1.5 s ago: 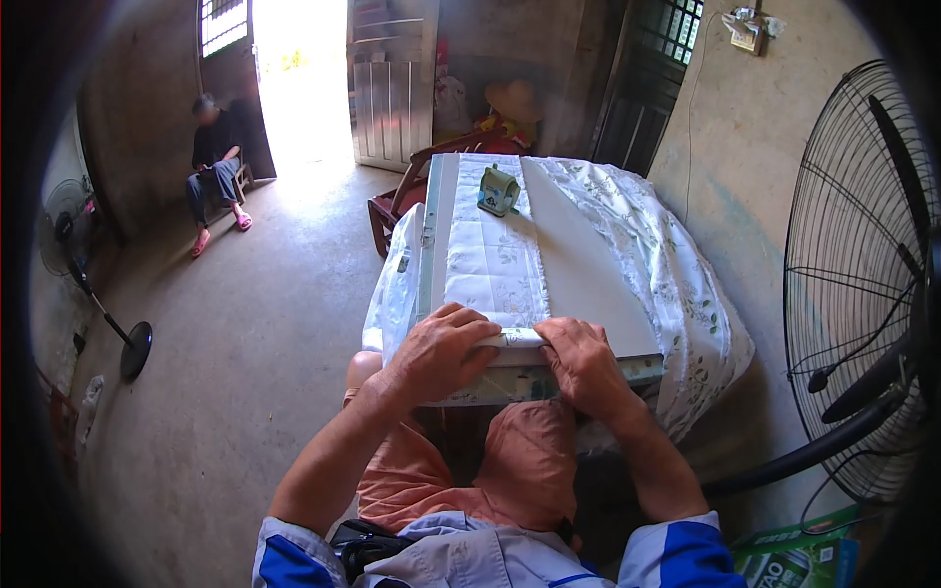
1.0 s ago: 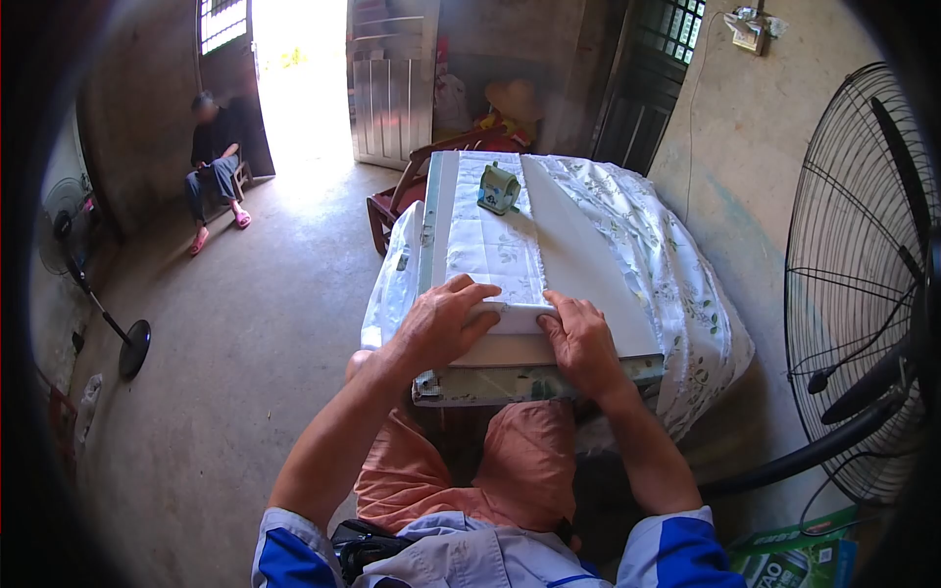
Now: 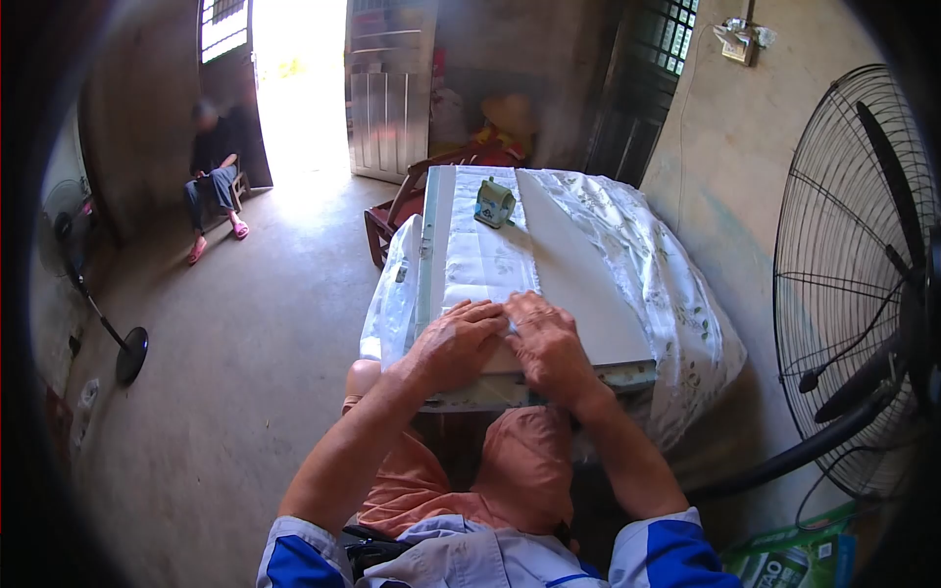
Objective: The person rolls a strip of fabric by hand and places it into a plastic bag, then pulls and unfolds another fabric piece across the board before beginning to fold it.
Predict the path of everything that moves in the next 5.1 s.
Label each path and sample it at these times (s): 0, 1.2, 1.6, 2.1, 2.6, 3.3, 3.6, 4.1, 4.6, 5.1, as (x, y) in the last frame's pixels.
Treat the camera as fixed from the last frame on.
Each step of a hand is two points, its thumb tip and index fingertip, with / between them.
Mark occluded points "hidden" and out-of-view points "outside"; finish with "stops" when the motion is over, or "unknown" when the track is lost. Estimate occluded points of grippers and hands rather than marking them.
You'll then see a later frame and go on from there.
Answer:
white leaf-print fabric strip: (491, 260) (497, 287) (496, 282) (495, 277) (497, 275) (496, 273) (499, 281) stops
left hand: (497, 340)/(507, 322) (484, 374)/(493, 349) (479, 351)/(482, 327) (480, 321)/(473, 293) (488, 318)/(489, 297) (485, 326)/(494, 315) (499, 372)/(500, 333) (487, 371)/(492, 346) (474, 342)/(478, 319) (475, 324)/(470, 292)
right hand: (509, 343)/(516, 303) (542, 371)/(535, 345) (544, 355)/(540, 330) (540, 324)/(550, 298) (532, 326)/(551, 299) (523, 347)/(527, 316) (527, 370)/(535, 331) (544, 370)/(539, 343) (549, 347)/(545, 322) (543, 330)/(555, 299)

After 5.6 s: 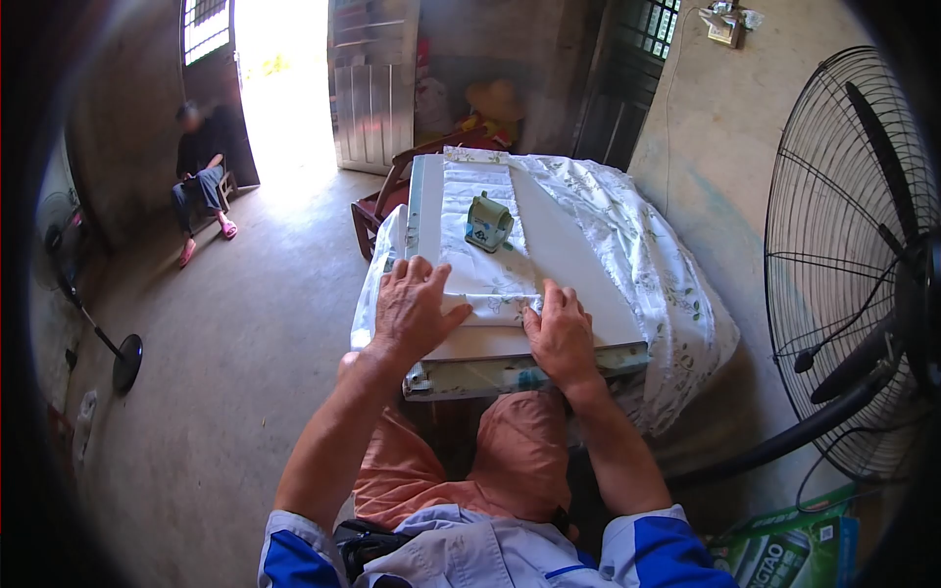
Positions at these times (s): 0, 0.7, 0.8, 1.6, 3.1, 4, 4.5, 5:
white leaf-print fabric strip: (487, 269) (489, 263) (489, 266) (490, 287) (490, 283) (493, 296) (495, 313) (498, 309)
left hand: (458, 307)/(445, 270) (488, 327)/(497, 301) (486, 328)/(495, 303) (478, 363)/(484, 332) (474, 309)/(462, 274) (485, 347)/(483, 320) (480, 351)/(483, 330) (479, 312)/(477, 294)
right hand: (526, 311)/(547, 281) (495, 342)/(511, 300) (507, 342)/(523, 301) (537, 358)/(533, 329) (486, 328)/(497, 292) (506, 359)/(515, 317) (531, 350)/(525, 328) (532, 316)/(539, 292)

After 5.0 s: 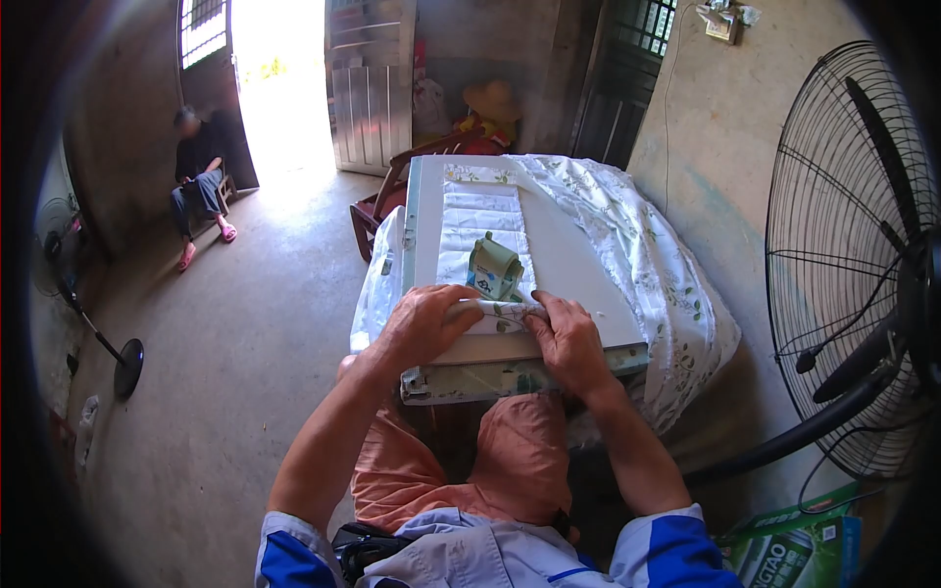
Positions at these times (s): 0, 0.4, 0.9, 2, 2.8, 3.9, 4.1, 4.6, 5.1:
white leaf-print fabric strip: (496, 312) (492, 311) (504, 312) (470, 267) (488, 274) stops
green house-shaped pencil sharpener: (494, 269) (494, 269) (494, 269) (464, 194) (489, 213) stops
left hand: (477, 315)/(475, 297) (473, 309)/(469, 286) (494, 326)/(497, 316) (493, 329)/(496, 315) (483, 344)/(484, 317) (468, 323)/(467, 295) (467, 321)/(459, 286) (482, 325)/(491, 306) (480, 328)/(490, 308)
right hand: (530, 319)/(537, 294) (521, 310)/(537, 284) (518, 300)/(533, 269) (487, 204)/(499, 167) (521, 348)/(518, 316) (530, 327)/(535, 301) (530, 318)/(542, 292) (525, 312)/(540, 289) (500, 354)/(514, 309)

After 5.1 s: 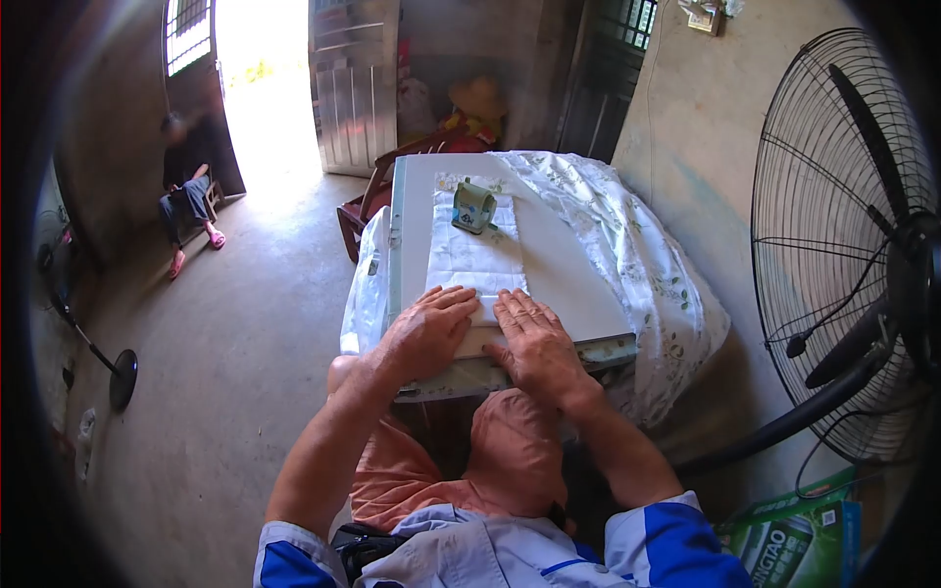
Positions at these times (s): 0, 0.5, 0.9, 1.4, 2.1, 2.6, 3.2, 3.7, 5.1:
white leaf-print fabric strip: (476, 268) (479, 280) (479, 283) (477, 277) (479, 279) (477, 275) (478, 295) (479, 292) (481, 283)
left hand: (466, 323)/(476, 303) (475, 363)/(477, 327) (461, 351)/(466, 326) (459, 316)/(456, 292) (462, 306)/(460, 284) (467, 329)/(463, 310) (458, 359)/(464, 333) (457, 324)/(458, 305) (470, 335)/(472, 304)
right hand: (487, 348)/(500, 303) (513, 363)/(509, 328) (524, 348)/(515, 324) (522, 320)/(526, 294) (511, 309)/(512, 288) (507, 329)/(511, 302) (528, 357)/(521, 327) (527, 330)/(523, 305) (473, 338)/(477, 300)

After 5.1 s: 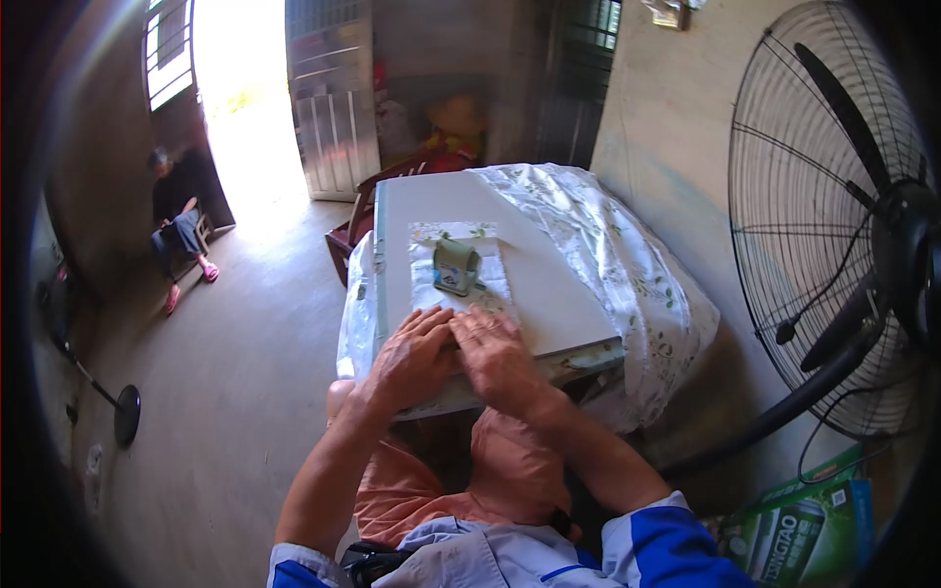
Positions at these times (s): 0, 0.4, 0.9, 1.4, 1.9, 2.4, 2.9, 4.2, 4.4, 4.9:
white leaf-print fabric strip: (463, 301) (464, 309) (468, 323) (457, 323) (450, 306) (456, 305) (466, 302) (464, 294) stops
green house-shaped pencil sharpener: (456, 268) (456, 268) (456, 268) (449, 283) (439, 232) (441, 244) stops
left hand: (456, 352)/(456, 322) (450, 351)/(454, 323) (461, 371)/(458, 341) (461, 371)/(459, 344) (460, 372)/(456, 341) (462, 372)/(457, 343) (462, 373)/(460, 344) (445, 324)/(430, 295) (447, 323)/(427, 292) (459, 337)/(469, 321)
right hand: (459, 354)/(461, 318) (479, 356)/(487, 317) (501, 376)/(499, 339) (461, 299)/(455, 249) (454, 242)/(448, 203) (509, 370)/(497, 332) (520, 366)/(507, 338) (510, 327)/(523, 292) (508, 324)/(516, 288) (503, 325)/(506, 304)

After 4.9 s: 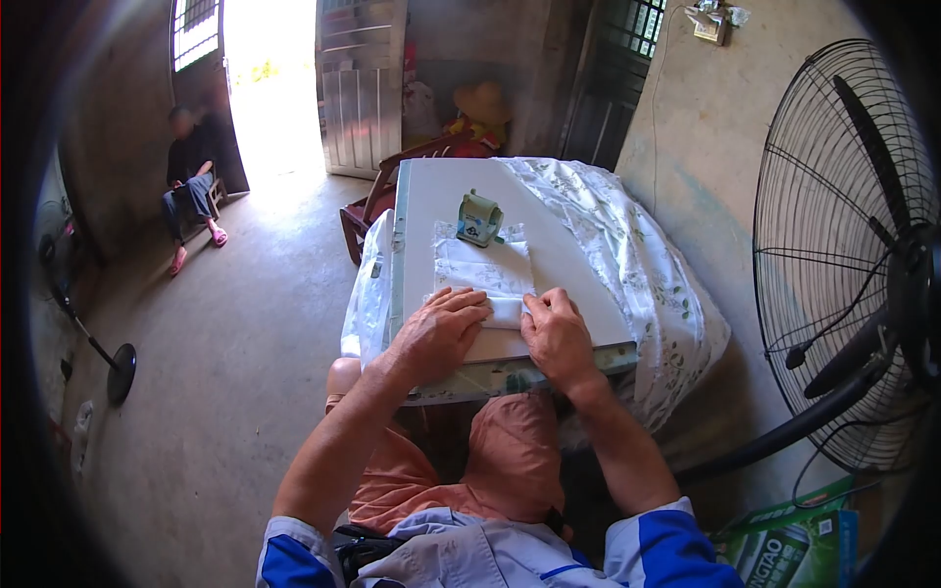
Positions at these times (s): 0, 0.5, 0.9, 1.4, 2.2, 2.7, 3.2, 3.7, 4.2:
white leaf-print fabric strip: (485, 279) (486, 281) (485, 298) (487, 298) (489, 293) (492, 294) (489, 290) (490, 318) (490, 316)
left hand: (477, 326)/(487, 310) (479, 330)/(489, 311) (485, 366)/(489, 332) (474, 352)/(479, 330) (472, 308)/(466, 282) (475, 323)/(486, 309) (478, 330)/(486, 307) (484, 373)/(489, 342) (474, 347)/(478, 325)
right hand: (522, 318)/(526, 296) (505, 338)/(511, 304) (519, 368)/(517, 331) (531, 351)/(525, 327) (525, 312)/(540, 283) (521, 309)/(539, 284) (506, 331)/(508, 300) (520, 372)/(516, 334) (529, 346)/(524, 320)

